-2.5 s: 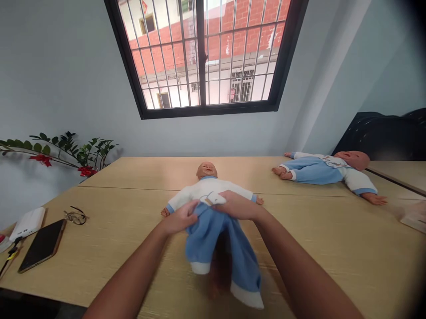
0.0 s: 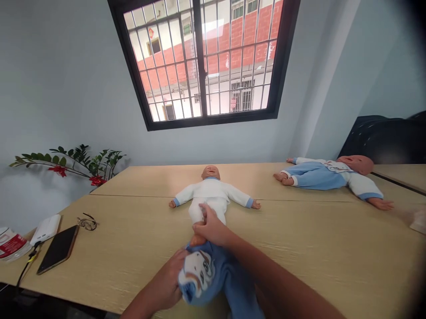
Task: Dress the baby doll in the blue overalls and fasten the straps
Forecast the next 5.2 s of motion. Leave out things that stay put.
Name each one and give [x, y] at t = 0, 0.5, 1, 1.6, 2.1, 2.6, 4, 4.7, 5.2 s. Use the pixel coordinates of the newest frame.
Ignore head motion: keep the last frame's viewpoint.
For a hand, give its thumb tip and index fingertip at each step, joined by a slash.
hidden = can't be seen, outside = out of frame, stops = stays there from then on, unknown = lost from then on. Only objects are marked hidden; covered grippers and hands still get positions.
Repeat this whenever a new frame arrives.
blue doll overalls: [216, 279] [210, 270] [202, 268] [198, 268] [194, 268] [192, 267] [213, 253] [218, 240] [216, 238]
baby doll in white top: hidden [209, 202] [209, 202] [209, 203] [210, 202] [211, 202] [210, 224] [214, 218] [212, 218]
left hand: [196, 281]/[203, 280] [185, 251]/[178, 242] [174, 245]/[176, 241] [184, 249]/[178, 232] [182, 244]/[175, 228] [182, 244]/[177, 234] [202, 231]/[199, 204] [211, 202]/[216, 201] [218, 217]/[224, 208]

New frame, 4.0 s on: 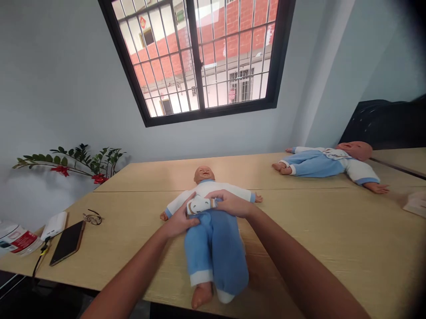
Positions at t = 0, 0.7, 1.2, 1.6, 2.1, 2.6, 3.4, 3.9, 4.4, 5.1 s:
blue doll overalls: [212, 239] [216, 228] [214, 226] [215, 222] [216, 218] [215, 216] [217, 220] [226, 229] [237, 240] [237, 238]
baby doll in white top: [208, 213] [211, 208] [210, 208] [209, 206] [210, 205] [210, 206] [212, 207] [216, 205] [217, 203] [220, 203]
left hand: [201, 220]/[198, 196] [209, 193]/[214, 192] [216, 207]/[222, 198] [218, 214]/[224, 198] [212, 194]/[220, 189] [213, 189]/[218, 186] [220, 207]/[222, 201] unknown
right hand: [207, 205]/[202, 205] [218, 199]/[215, 195] [218, 201]/[215, 199] [220, 198]/[220, 203] [224, 206]/[218, 203] [225, 197]/[218, 194] [236, 222]/[229, 218] [253, 210]/[239, 200] [233, 211]/[235, 191] [237, 214]/[239, 195]

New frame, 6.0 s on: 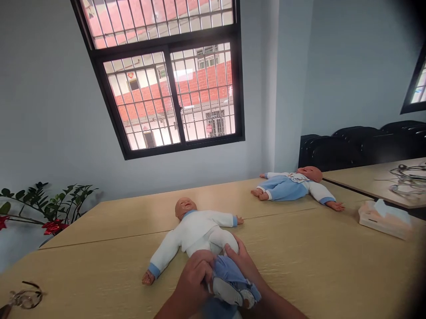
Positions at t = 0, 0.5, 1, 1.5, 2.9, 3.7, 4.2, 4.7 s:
blue doll overalls: [232, 285] [226, 285] [228, 277] [224, 269] [213, 259] [217, 260] [213, 262] [216, 256]
baby doll in white top: [205, 241] [205, 243] [204, 242] [205, 243] [204, 245] [206, 246] [202, 249] [202, 250]
left hand: [212, 275]/[209, 282] [205, 265]/[205, 275] [215, 277]/[219, 260] [213, 270]/[209, 255] [189, 238]/[195, 238] [193, 262]/[190, 264] [188, 261]/[195, 251] [199, 265]/[199, 264]
right hand: [224, 243]/[225, 234] [225, 252]/[218, 227] [223, 244]/[223, 229] [235, 244]/[225, 235] [270, 275]/[266, 264] outside [247, 300]/[245, 285] [248, 252]/[253, 268]

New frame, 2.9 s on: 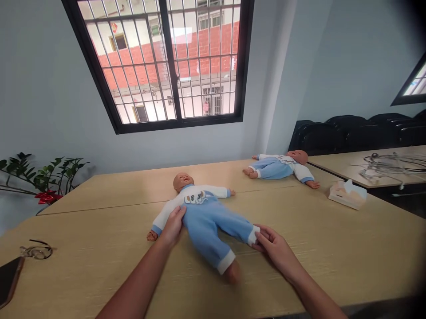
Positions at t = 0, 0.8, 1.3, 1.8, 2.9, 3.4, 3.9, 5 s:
blue doll overalls: [208, 222] [211, 222] [208, 223] [210, 220] [190, 229] [180, 231] hidden [181, 228]
baby doll in white top: [201, 211] [202, 212] [200, 213] [201, 213] [187, 216] [182, 217] [178, 220] [184, 218]
left hand: [187, 205]/[192, 206] [191, 224]/[187, 226] [187, 222]/[192, 215] [196, 226]/[196, 225] [170, 234]/[167, 223] [198, 315]/[178, 291] [170, 292]/[163, 276] outside/[198, 297]
right hand: [254, 232]/[252, 225] [230, 285]/[226, 266] [235, 248]/[233, 239] [240, 214]/[243, 226] [223, 247]/[220, 244] [192, 240]/[192, 228] unknown

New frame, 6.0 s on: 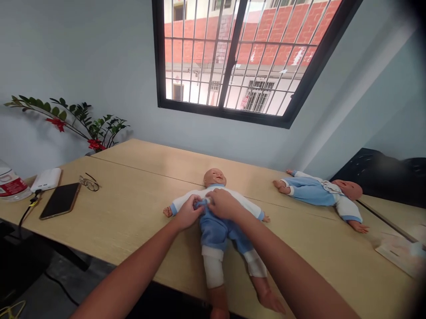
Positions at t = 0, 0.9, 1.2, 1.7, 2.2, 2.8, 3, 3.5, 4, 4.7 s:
blue doll overalls: [222, 227] [217, 224] [218, 224] [219, 220] [224, 224] [219, 231] [217, 230] [220, 236] [224, 239] [222, 231]
baby doll in white top: [219, 214] [219, 214] [216, 215] [220, 212] [225, 218] [221, 222] [220, 221] [220, 226] [223, 229] [222, 222]
left hand: [204, 206]/[202, 202] [197, 203]/[194, 202] [194, 203]/[192, 203] [195, 201]/[194, 200] [201, 203]/[199, 201] [197, 197]/[194, 196] [197, 196]/[194, 196] [198, 197]/[196, 199] [208, 230]/[205, 209] [197, 215]/[205, 205]
right hand: [210, 203]/[207, 197] [200, 190]/[200, 194] [192, 197]/[188, 198] [208, 189]/[199, 178] [219, 192]/[211, 189] [211, 199]/[202, 199] [207, 197]/[198, 200] [200, 199]/[203, 205] [209, 199]/[212, 204] [199, 190]/[205, 194]

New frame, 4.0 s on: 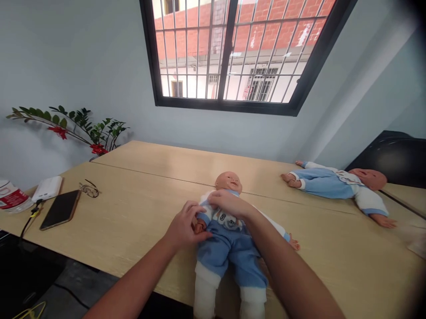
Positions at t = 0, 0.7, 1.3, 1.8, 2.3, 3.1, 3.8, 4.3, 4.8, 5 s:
blue doll overalls: [228, 245] [226, 236] [222, 232] [219, 229] [216, 235] [222, 235] [227, 236] [225, 239] stops
baby doll in white top: [228, 232] [227, 225] [224, 221] [222, 222] [220, 223] [221, 225] [221, 223] [223, 225] stops
left hand: [210, 236]/[206, 212] [198, 219]/[206, 208] [176, 199]/[180, 195] [179, 200]/[180, 195] [181, 201]/[182, 198] [188, 202]/[186, 201] [235, 203]/[242, 201] [236, 206]/[242, 208] [232, 199]/[229, 203] [234, 201]/[232, 207]
right hand: [209, 202]/[213, 207] [199, 192]/[205, 196] unknown

